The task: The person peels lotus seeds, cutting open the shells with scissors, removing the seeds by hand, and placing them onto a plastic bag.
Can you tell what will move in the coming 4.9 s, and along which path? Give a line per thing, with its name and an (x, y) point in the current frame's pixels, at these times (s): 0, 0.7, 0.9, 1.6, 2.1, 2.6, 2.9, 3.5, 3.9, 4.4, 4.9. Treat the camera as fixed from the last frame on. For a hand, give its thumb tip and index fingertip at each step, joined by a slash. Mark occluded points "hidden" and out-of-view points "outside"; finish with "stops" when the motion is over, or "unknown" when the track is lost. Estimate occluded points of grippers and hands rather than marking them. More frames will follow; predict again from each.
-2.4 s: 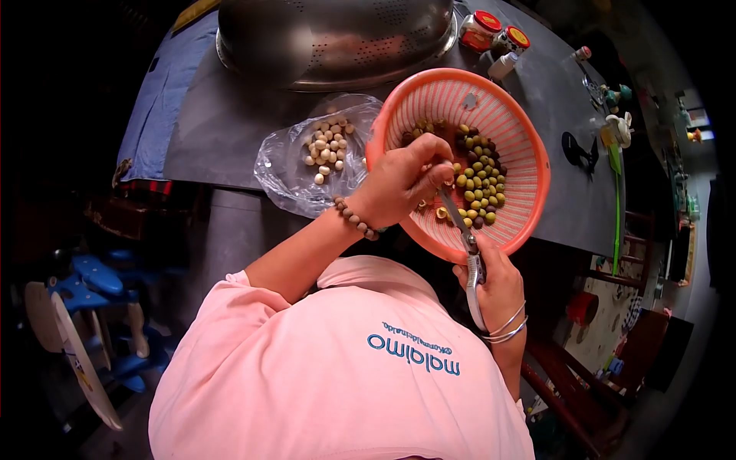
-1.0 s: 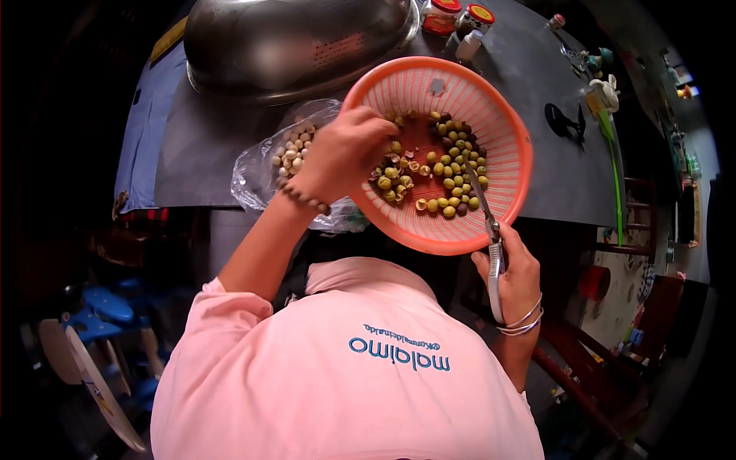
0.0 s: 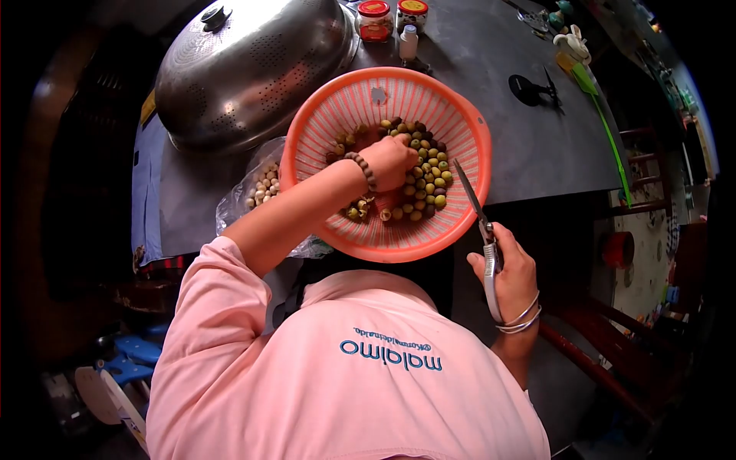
metal scissors with grey handles: hidden (431, 233) (423, 229) (416, 236) (409, 238) (413, 232) (409, 236) (405, 240) (408, 236) stops
lotus seed: hidden (356, 165) (345, 168) (347, 179) (341, 183) (334, 175) (338, 179) (339, 180) (342, 180) (344, 179) (348, 182)
lotus seed: hidden (338, 171) (325, 175) (324, 183) (317, 187) (313, 182) (312, 185) (313, 186) (315, 188) (319, 190) (320, 191)
left hand: (399, 170)/(408, 166) (344, 171)/(355, 153) (335, 175)/(341, 157) (337, 183)/(344, 171) (328, 182)/(335, 172) (327, 185)/(331, 163) (331, 189)/(333, 169) (329, 189)/(332, 174) (332, 190)/(334, 171) (334, 189)/(336, 173) (337, 186)/(341, 172)

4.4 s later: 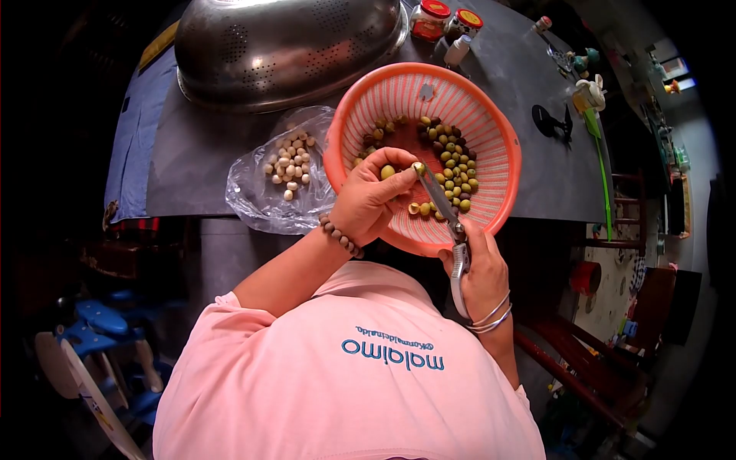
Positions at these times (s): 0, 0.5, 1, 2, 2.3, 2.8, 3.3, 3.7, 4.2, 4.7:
metal scissors with grey handles: (458, 232) (457, 234) (457, 233) (458, 238) (456, 236) (457, 236) (455, 234) (446, 232) (467, 234) (477, 234)
lotus seed: (417, 168) (418, 171) (418, 170) (419, 172) (414, 172) (412, 170) (390, 153) (407, 169) hidden hidden
lotus seed: (388, 172) (385, 173) (388, 173) (389, 176) (389, 176) (386, 176) hidden hidden hidden (321, 159)
left hand: (406, 175)/(409, 160) (407, 172)/(411, 159) (409, 175)/(410, 157) (407, 175)/(415, 161) (410, 178)/(411, 160) (407, 177)/(413, 159) (390, 159)/(393, 146) (402, 178)/(406, 162) (339, 141)/(343, 125) (337, 165)/(336, 152)
right hand: (443, 252)/(462, 220) (443, 254)/(460, 221) (440, 254)/(460, 221) (440, 260)/(457, 227) (440, 257)/(458, 224) (441, 256)/(461, 222) (440, 254)/(458, 220) (440, 254)/(453, 219) (453, 259)/(469, 224) (459, 254)/(478, 219)

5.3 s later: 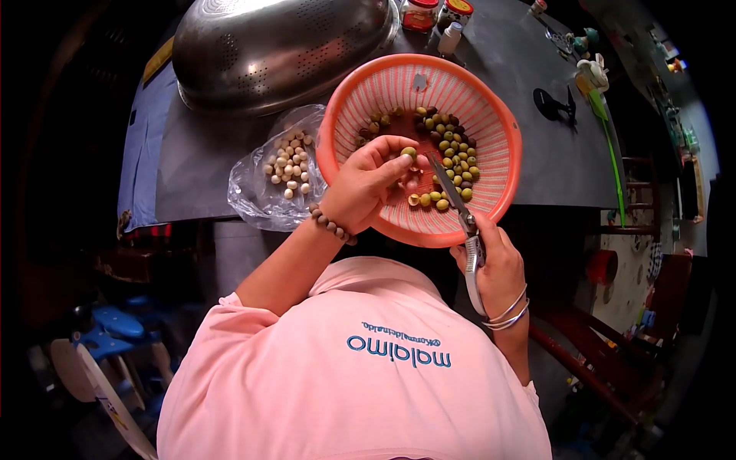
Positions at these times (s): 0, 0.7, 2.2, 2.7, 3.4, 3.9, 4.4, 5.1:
metal scissors with grey handles: (470, 228) (456, 228) (452, 230) (458, 227) (454, 230) (452, 232) (457, 225) (453, 230)
lotus seed: (408, 153) (405, 167) (403, 168) (406, 155) (405, 164) stops
left hand: (407, 157)/(415, 148) (403, 174)/(405, 161) (400, 174)/(401, 165) (400, 160)/(408, 151) (403, 175)/(402, 155) (396, 172)/(401, 155) (400, 164)/(405, 146) (394, 167)/(399, 155)
right hand: (456, 250)/(474, 213) (446, 247)/(457, 214) (442, 248)/(450, 213) (441, 248)/(458, 213) (439, 248)/(453, 211) (435, 252)/(446, 215) (442, 246)/(461, 210) (439, 249)/(453, 212)

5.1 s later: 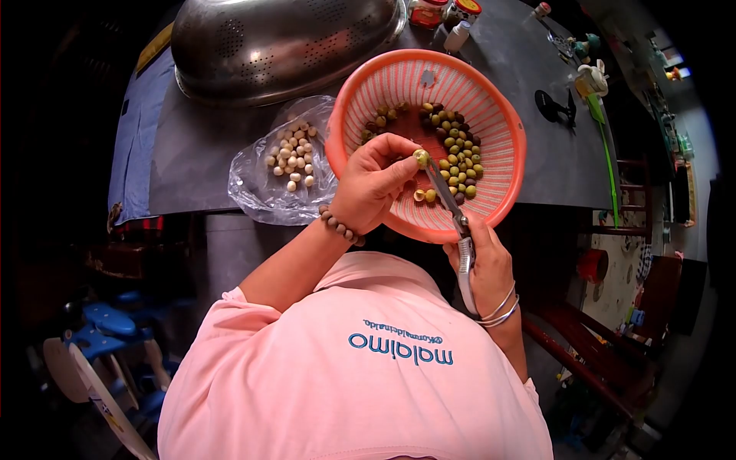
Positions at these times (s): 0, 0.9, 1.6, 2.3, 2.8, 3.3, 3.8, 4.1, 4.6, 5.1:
lotus seed: (421, 158) (423, 158) (420, 150) (420, 151) (423, 153) (423, 157) (425, 153) (427, 155) (412, 153) (323, 131)
left hand: (411, 163)/(415, 151) (411, 160)/(417, 149) (410, 155)/(416, 141) (412, 155)/(420, 144) (413, 159)/(417, 144) (412, 163)/(420, 148) (411, 158)/(422, 139) (416, 165)/(430, 146) (406, 163)/(408, 145) (320, 141)/(318, 128)
right hand: (449, 245)/(464, 209) (446, 255)/(456, 219) (446, 244)/(463, 212) (452, 242)/(468, 211) (448, 247)/(466, 209) (449, 251)/(457, 223) (445, 252)/(455, 230) (446, 253)/(452, 231) (448, 255)/(459, 216) (455, 255)/(468, 216)

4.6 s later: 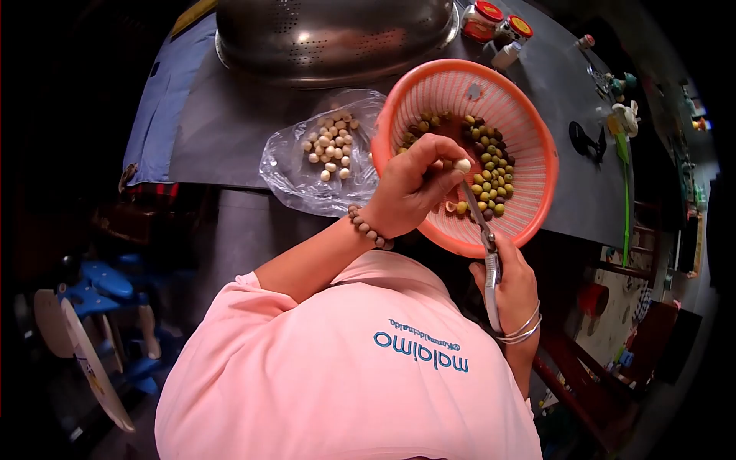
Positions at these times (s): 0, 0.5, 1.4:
metal scissors with grey handles: (489, 243) (494, 244) (517, 250)
lotus seed: (462, 166) (375, 126) hidden
left hand: (455, 174)/(460, 157) (371, 136)/(371, 123) (446, 174)/(458, 152)
right hand: (474, 269)/(491, 234) (480, 271)/(499, 235) (494, 268)/(522, 237)

